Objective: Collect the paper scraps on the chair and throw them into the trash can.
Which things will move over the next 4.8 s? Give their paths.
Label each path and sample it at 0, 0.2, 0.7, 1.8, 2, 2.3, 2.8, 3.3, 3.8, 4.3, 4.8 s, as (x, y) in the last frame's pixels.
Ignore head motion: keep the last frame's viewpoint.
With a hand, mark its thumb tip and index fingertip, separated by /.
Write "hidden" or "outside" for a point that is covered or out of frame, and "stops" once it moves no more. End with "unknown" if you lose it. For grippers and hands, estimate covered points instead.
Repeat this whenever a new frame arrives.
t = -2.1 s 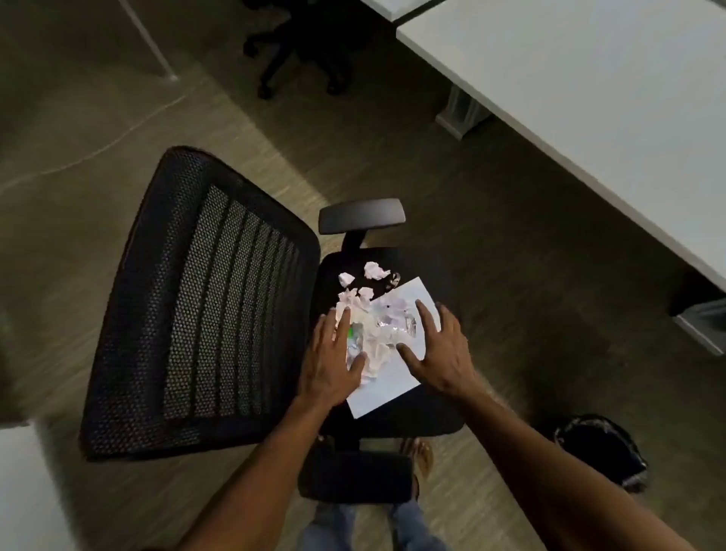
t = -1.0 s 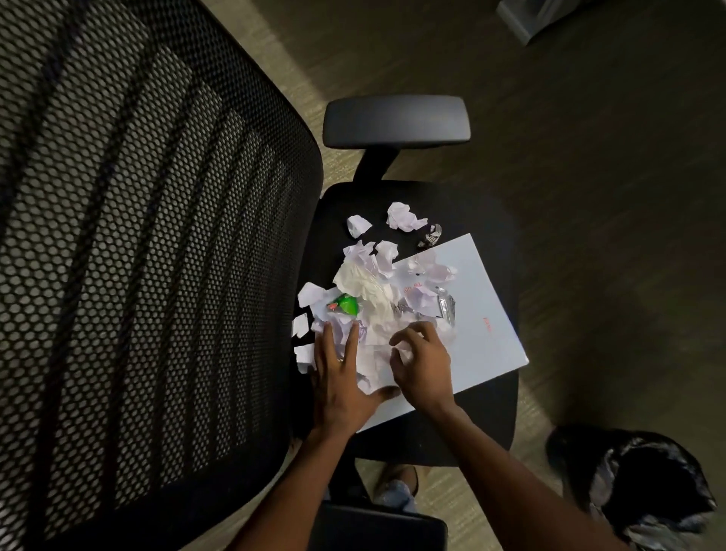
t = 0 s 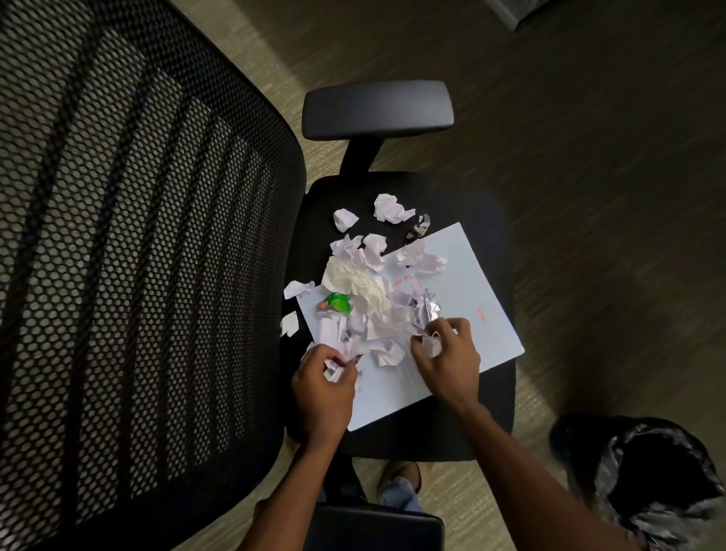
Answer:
bunch of paper scraps with foil: (346, 347) (338, 353) (327, 394) (368, 378) (379, 375) (449, 372) (673, 465) (647, 484) (619, 465) stops
left hand: (353, 363)/(344, 367) (345, 370)/(325, 361) (308, 389)/(323, 379) (353, 348)/(363, 350) (380, 354)/(385, 347) (458, 352)/(463, 369) outside/(718, 470) (680, 454)/(654, 453) (677, 434)/(647, 425) (657, 416)/(639, 391) (483, 375)/(484, 357)
right hand: (409, 337)/(422, 333) (414, 354)/(426, 354) (416, 374)/(398, 365) (373, 357)/(358, 358) (386, 358)/(380, 353) (484, 368)/(476, 362) outside/(715, 468) outside/(688, 481) (723, 490)/(691, 476) (667, 423)/(671, 417) (482, 356)/(505, 327)

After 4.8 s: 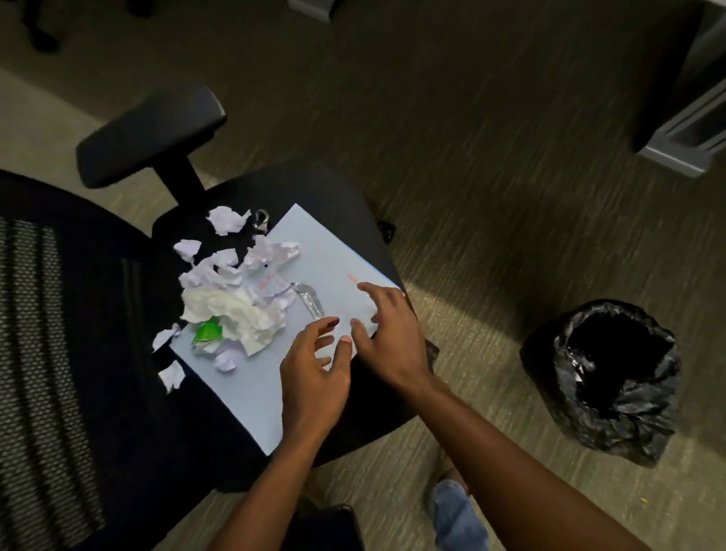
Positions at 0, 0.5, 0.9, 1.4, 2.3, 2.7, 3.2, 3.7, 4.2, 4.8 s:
bunch of crumpled tissue and scraps with green wrapper: (233, 316) (233, 316) (244, 313) (249, 318) (219, 398) (215, 412) (227, 414) (285, 366) (489, 328) (617, 364)
left hand: (344, 334)/(340, 317) (270, 338)/(219, 311) (274, 335)/(223, 290) (250, 341)/(228, 321) (198, 400)/(178, 390) (189, 418)/(175, 411) (193, 421)/(185, 406) (227, 336)/(259, 338) (511, 314)/(499, 302) (636, 359)/(622, 344)
right hand: (349, 317)/(361, 279) (307, 316)/(310, 298) (327, 307)/(303, 284) (278, 316)/(273, 298) (237, 332)/(246, 310) (207, 373)/(204, 351) (224, 375)/(230, 366) (257, 342)/(258, 347) (508, 315)/(488, 316) (661, 341)/(633, 344)

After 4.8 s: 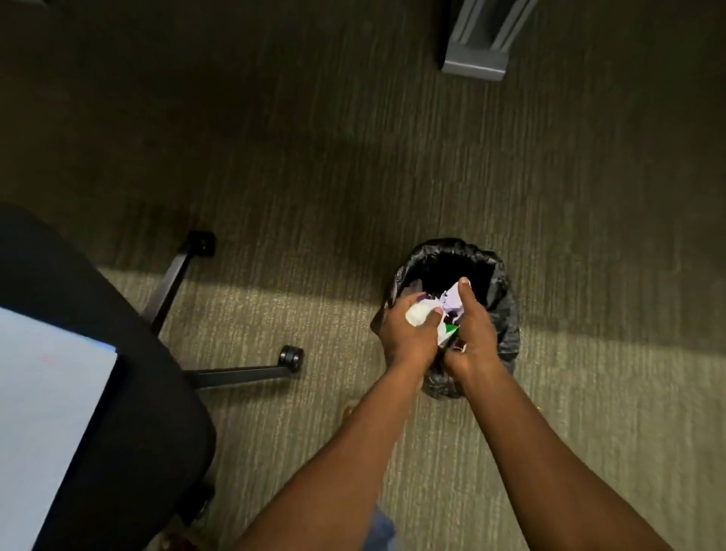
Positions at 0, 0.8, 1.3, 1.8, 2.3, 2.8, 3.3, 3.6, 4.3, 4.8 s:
bunch of crumpled tissue and scraps with green wrapper: (439, 312) (425, 287) stops
left hand: (437, 308)/(425, 294) (428, 309)/(407, 292) (404, 317)/(388, 295) (333, 306)/(316, 279) (68, 366)/(19, 340) outside outside outside outside outside
right hand: (455, 279)/(442, 287) (480, 341)/(507, 305) (481, 343)/(512, 324) (378, 327)/(418, 284) (98, 396)/(140, 315) outside outside outside outside outside

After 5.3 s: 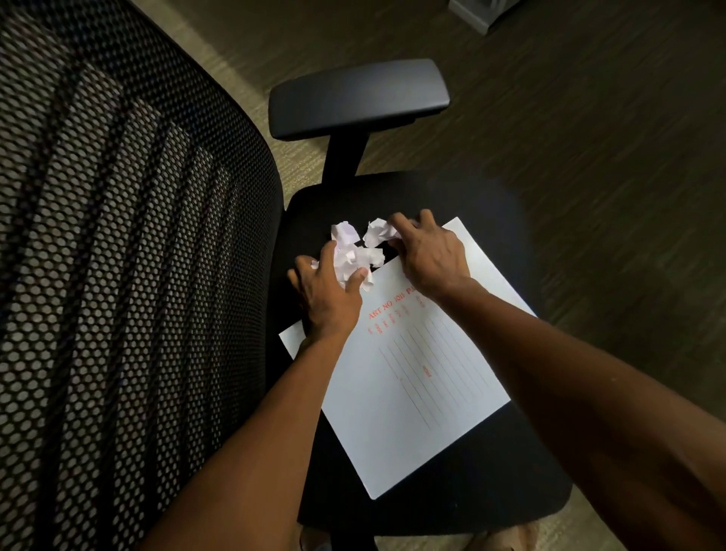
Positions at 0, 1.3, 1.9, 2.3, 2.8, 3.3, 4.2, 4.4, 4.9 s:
bunch of crumpled white paper scraps: (361, 250) (497, 340) outside outside (691, 498) stops
left hand: (361, 270)/(335, 245) (521, 317)/(521, 306) outside outside outside outside (638, 392)/(617, 337) (566, 363)/(544, 317) (404, 328)/(374, 288)
right hand: (393, 237)/(393, 217) (560, 322)/(531, 316) outside outside outside outside (617, 397)/(627, 367) (566, 374)/(578, 344) (445, 335)/(449, 300)

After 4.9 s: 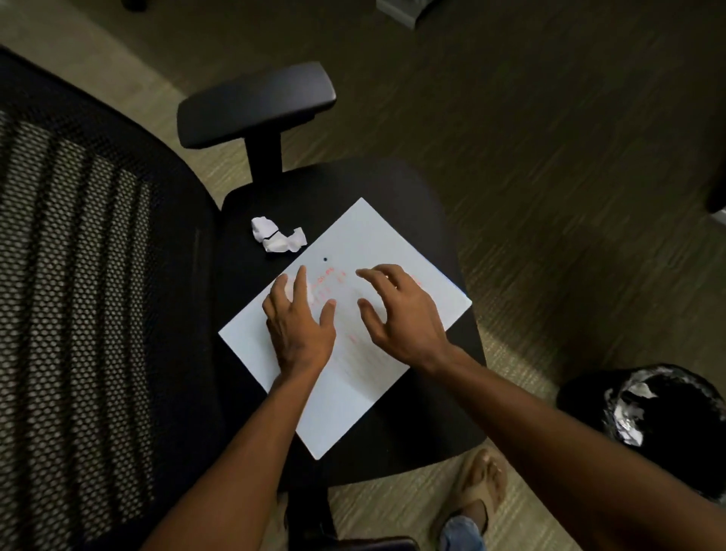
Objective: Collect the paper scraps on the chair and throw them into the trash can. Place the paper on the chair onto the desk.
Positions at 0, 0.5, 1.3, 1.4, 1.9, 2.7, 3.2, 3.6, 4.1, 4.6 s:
small bunch of white paper scraps: (278, 237) (278, 237) (277, 237) (276, 237) (323, 242) (623, 381) (672, 442) (663, 443) hidden hidden
left hand: (331, 302)/(300, 270) (282, 296)/(281, 279) (282, 232)/(260, 223) (279, 234)/(261, 225) (323, 232)/(317, 224) (642, 355)/(613, 368) (688, 417)/(667, 426) (693, 411)/(672, 419) (702, 384)/(678, 382) (606, 338)/(610, 316)
right hand: (358, 301)/(360, 270) (289, 253)/(293, 210) (293, 243)/(301, 226) (298, 237)/(303, 227) (370, 237)/(359, 235) (649, 371)/(643, 373) (702, 436)/(686, 432) (700, 433)/(669, 427) (701, 402)/(680, 396) (583, 354)/(576, 351)

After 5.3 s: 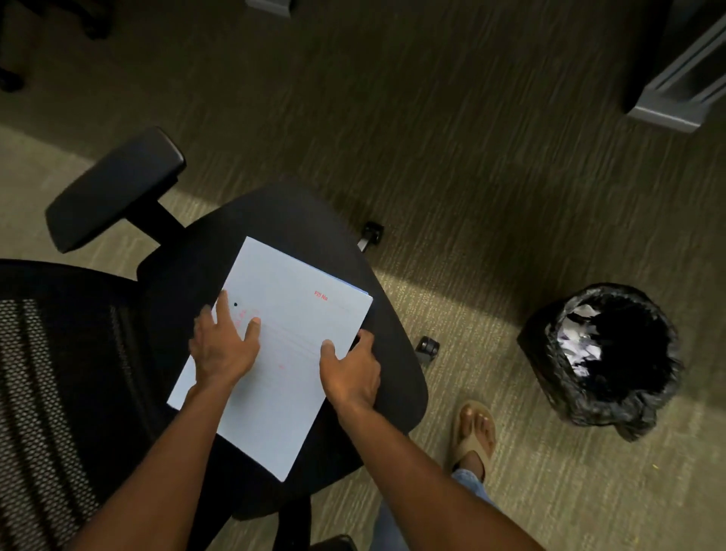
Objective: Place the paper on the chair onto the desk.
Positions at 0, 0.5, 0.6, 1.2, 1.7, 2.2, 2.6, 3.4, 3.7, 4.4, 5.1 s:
pale blue paper folder with red print: (276, 354) (277, 322) (268, 296) hidden hidden hidden outside outside outside outside outside
left hand: (256, 321)/(221, 296) (228, 316)/(190, 288) (206, 295)/(159, 259) unknown
right hand: (329, 339)/(350, 332) (361, 300)/(359, 265) (369, 260)/(370, 223) unknown

